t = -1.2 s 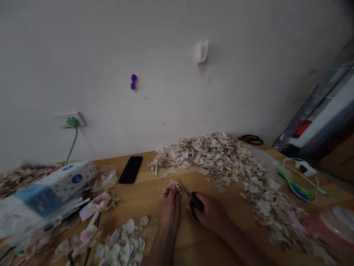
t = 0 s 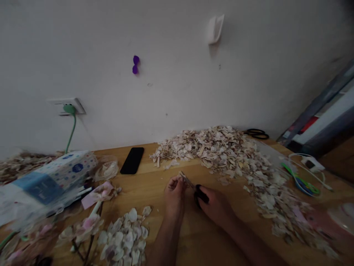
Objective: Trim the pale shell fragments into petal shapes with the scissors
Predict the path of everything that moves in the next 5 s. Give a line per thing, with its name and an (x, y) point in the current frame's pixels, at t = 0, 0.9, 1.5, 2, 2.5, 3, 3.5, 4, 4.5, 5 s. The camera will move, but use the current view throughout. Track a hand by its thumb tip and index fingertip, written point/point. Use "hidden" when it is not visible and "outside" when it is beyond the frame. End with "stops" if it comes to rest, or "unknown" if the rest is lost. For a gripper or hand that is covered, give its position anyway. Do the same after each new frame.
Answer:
small pale shell fragment: (181, 177) (184, 176) (185, 177) (186, 178) (187, 179) (186, 181) (187, 182) stops
left hand: (183, 179)/(182, 179) (185, 180)/(185, 181) (186, 179)/(186, 181) stops

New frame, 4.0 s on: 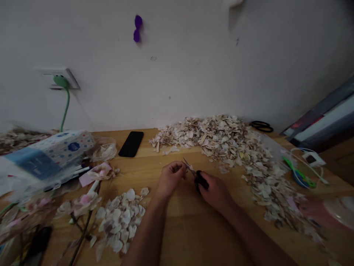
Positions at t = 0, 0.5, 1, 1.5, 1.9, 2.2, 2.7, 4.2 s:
black-handled trimming scissors: (196, 177) (197, 176) (197, 176) (197, 175) (197, 176) (197, 176) (197, 175) (216, 170)
left hand: (188, 167)/(187, 169) (188, 165)/(187, 169) (188, 167)/(187, 167) (189, 164)/(188, 169) (190, 166)/(188, 170) (189, 165)/(188, 168) (191, 166)/(189, 169) (178, 163)/(185, 167)
right hand: (199, 182)/(196, 177) (200, 183)/(196, 176) (200, 182)/(197, 175) (200, 182)/(197, 175) (200, 182)/(197, 176) (200, 182)/(196, 176) (200, 183)/(197, 175) (209, 173)/(206, 168)

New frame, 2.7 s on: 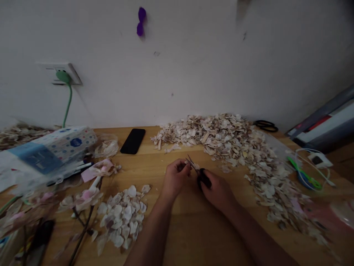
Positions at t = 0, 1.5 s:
black-handled trimming scissors: (199, 174) (219, 169)
left hand: (193, 164)/(191, 167) (180, 161)/(187, 165)
right hand: (202, 181)/(199, 174) (211, 172)/(208, 166)

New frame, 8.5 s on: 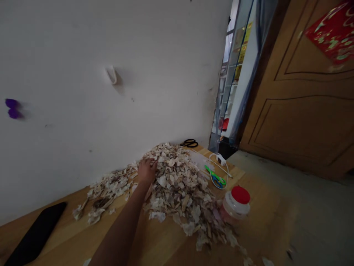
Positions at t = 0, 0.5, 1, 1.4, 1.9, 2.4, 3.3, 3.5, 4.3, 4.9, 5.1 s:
black-handled trimming scissors: hidden hidden outside (131, 222) (131, 221) (131, 224) (128, 230) (134, 221) (127, 226) (136, 219) (129, 227)
broad whitish shell fragment: hidden (151, 155) (118, 222) (119, 228) (116, 231) (118, 231) (114, 230) (113, 229) (114, 231) (101, 228) (94, 230)
left hand: (157, 161)/(156, 160) (152, 154)/(152, 155) (111, 234)/(109, 234) (115, 233)/(115, 228) (108, 233)/(113, 223) (110, 239)/(117, 224) (114, 235)/(113, 217) (109, 233)/(110, 219) (117, 234)/(116, 222) (99, 232)/(94, 224) (95, 235)/(92, 233)

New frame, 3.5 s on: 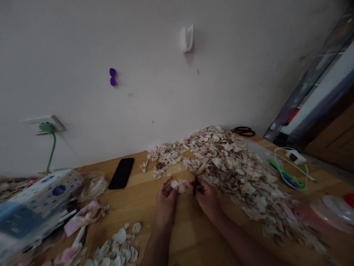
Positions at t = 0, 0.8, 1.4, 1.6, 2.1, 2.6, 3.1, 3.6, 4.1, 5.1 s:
black-handled trimming scissors: (195, 184) (190, 187) (193, 184) (189, 188) (184, 196) stops
broad whitish shell fragment: (178, 185) (179, 186) (167, 181) (163, 181) (163, 180) (168, 182) (167, 181) (169, 181) stops
left hand: (177, 186)/(171, 177) (183, 189)/(177, 180) (169, 183)/(161, 177) (165, 184)/(161, 182) (166, 185)/(161, 185) (171, 186)/(167, 185) (171, 185)/(168, 184) (170, 184)/(169, 184) (172, 185)/(171, 183) (173, 185)/(173, 183)
right hand: (190, 184)/(189, 183) (185, 190)/(185, 192) (196, 190)/(193, 184) (191, 193)/(191, 185) (182, 203)/(187, 200) (186, 202)/(186, 197) stops

